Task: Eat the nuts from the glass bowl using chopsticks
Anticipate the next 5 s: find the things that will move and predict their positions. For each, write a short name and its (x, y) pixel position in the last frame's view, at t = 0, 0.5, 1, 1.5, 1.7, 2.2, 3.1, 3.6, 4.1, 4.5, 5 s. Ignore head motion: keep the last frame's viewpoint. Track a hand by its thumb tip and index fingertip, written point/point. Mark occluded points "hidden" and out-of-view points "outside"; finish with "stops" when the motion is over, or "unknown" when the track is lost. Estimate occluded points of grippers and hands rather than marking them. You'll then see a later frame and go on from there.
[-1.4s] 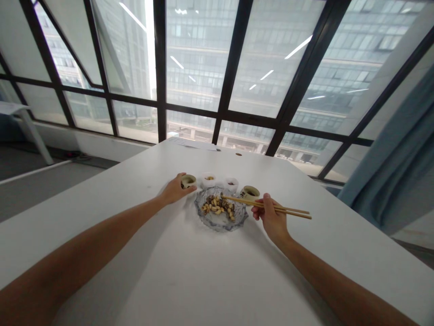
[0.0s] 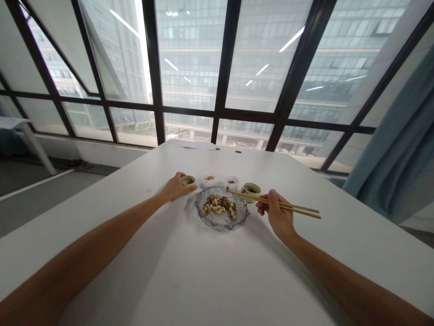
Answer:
wooden chopsticks: (273, 203) (282, 201) (267, 192) (265, 191) (260, 187) (263, 199) (263, 200) (268, 188) (273, 201) (283, 192) (285, 189)
left hand: (196, 186)/(186, 176) (234, 186)/(233, 170) (232, 186)/(235, 168) (220, 179)/(217, 170) (200, 180)/(196, 171) (195, 186)/(187, 173) (195, 186)/(186, 173) (196, 187)/(187, 173) (197, 190)/(188, 177) (199, 181)/(188, 170) (234, 186)/(235, 166)
right hand: (271, 188)/(261, 198) (270, 191)/(266, 198) (257, 185)/(255, 192) (249, 181)/(254, 201) (244, 178)/(246, 194) (244, 191)/(249, 206) (244, 193)/(251, 209) (265, 173)/(260, 187) (258, 188)/(256, 198) (270, 177)/(264, 190) (274, 177)/(269, 187)

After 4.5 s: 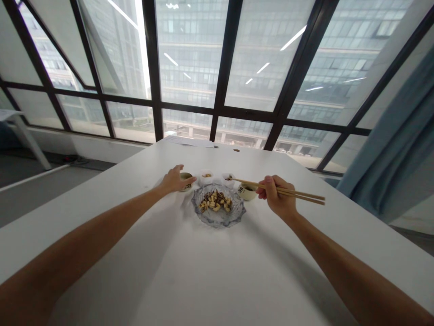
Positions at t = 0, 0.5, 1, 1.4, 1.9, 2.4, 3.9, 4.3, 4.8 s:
wooden chopsticks: (278, 190) (280, 187) (270, 187) (262, 190) (251, 196) (244, 196) (260, 204) (261, 204) (297, 184)
left hand: (196, 179)/(186, 167) (231, 184)/(233, 164) (233, 183)/(235, 163) (227, 179)/(225, 168) (190, 179)/(184, 171) (191, 180)/(185, 171) (193, 189)/(189, 174) (191, 183)/(183, 173) (246, 193)/(242, 176)
right hand: (266, 176)/(260, 188) (270, 175)/(265, 185) (258, 179)/(255, 185) (249, 181)/(249, 194) (238, 190)/(238, 201) (227, 191)/(230, 201) (257, 192)/(249, 200) (259, 191)/(251, 200) (290, 171)/(283, 183)

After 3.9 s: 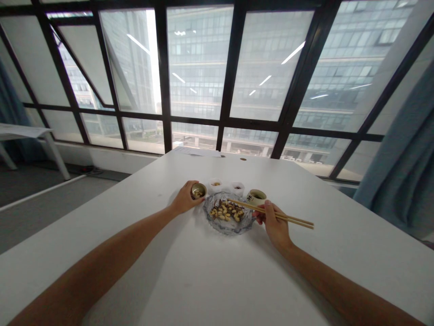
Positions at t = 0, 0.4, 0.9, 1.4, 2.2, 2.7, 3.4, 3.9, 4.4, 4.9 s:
wooden chopsticks: (270, 213) (271, 213) (306, 192) (316, 192) (319, 189) (271, 203) (253, 199) (305, 195) (268, 198) (247, 195)
left hand: (203, 198)/(199, 184) (201, 192)/(193, 183) (255, 202)/(251, 185) (258, 209)/(256, 191) (253, 201)/(249, 187) (201, 187)/(198, 180) stops
right hand: (266, 200)/(258, 209) (268, 200)/(260, 209) (298, 180)/(292, 192) (310, 177)/(301, 191) (310, 172)/(295, 190) (255, 192)/(253, 206) (239, 192)/(242, 206) (287, 181)/(283, 192) (252, 190)/(258, 207) (231, 189)/(238, 203)

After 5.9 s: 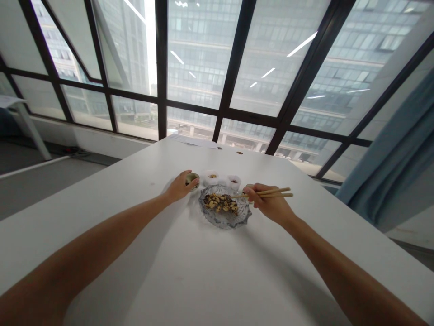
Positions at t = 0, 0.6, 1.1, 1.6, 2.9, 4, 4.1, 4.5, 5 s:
wooden chopsticks: (259, 195) (253, 195) (255, 197) (255, 200) (258, 211) (303, 198) (304, 198) (294, 196) (300, 195)
left hand: (196, 180)/(192, 172) (197, 180)/(193, 172) (197, 180)/(193, 172) (197, 180)/(193, 172) (195, 187)/(193, 171) (252, 203)/(253, 183) (250, 203)/(254, 181) (251, 203)/(252, 178) (225, 179)/(225, 168)
right hand: (244, 187)/(249, 200) (240, 186)/(247, 200) (240, 190)/(248, 202) (238, 193)/(250, 205) (261, 199)/(253, 209) (295, 184)/(286, 195) (295, 184)/(286, 195) (282, 184)/(281, 198) (287, 181)/(274, 193)

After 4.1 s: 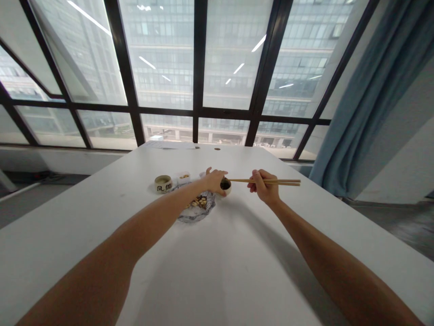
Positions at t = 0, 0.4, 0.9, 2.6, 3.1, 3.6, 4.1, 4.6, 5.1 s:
wooden chopsticks: (263, 182) (256, 181) (256, 179) (227, 180) (218, 191) (227, 178) (231, 174) (244, 166) (251, 169)
left hand: (226, 196)/(228, 175) (225, 196)/(225, 172) (198, 178)/(197, 167) unknown
right hand: (253, 171)/(250, 182) (243, 173)/(246, 185) (242, 169)/(237, 182) (213, 173)/(218, 187) (205, 185)/(213, 197) (215, 168)/(215, 180) (223, 162)/(221, 175) (234, 158)/(234, 170) (238, 162)/(241, 173)

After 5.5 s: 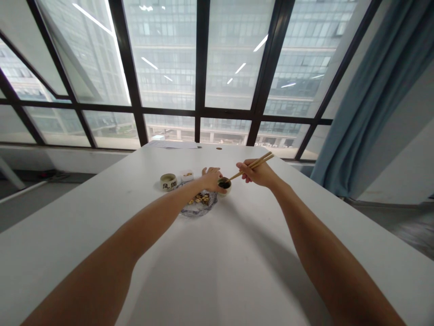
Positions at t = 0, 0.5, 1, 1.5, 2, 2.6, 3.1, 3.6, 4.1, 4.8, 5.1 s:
wooden chopsticks: (251, 167) (249, 164) (228, 179) (225, 182) (226, 182) (230, 174) (232, 172) (237, 169) (255, 165) stops
left hand: (226, 193)/(222, 179) (207, 175)/(204, 167) (171, 179)/(166, 174) (174, 183)/(167, 175) (174, 184)/(168, 175) (176, 188)/(170, 176) (175, 189)/(170, 175) (175, 186)/(168, 176) (210, 181)/(206, 169) (225, 194)/(224, 179) (225, 193)/(224, 179)
right hand: (235, 163)/(242, 174) (237, 153)/(237, 169) (215, 174)/(220, 185) (211, 179)/(221, 190) (213, 177)/(220, 189) (226, 163)/(223, 176) (233, 159)/(228, 171) (237, 156)/(231, 169) (249, 155)/(246, 167) (252, 155)/(250, 168) (248, 158)/(247, 170)

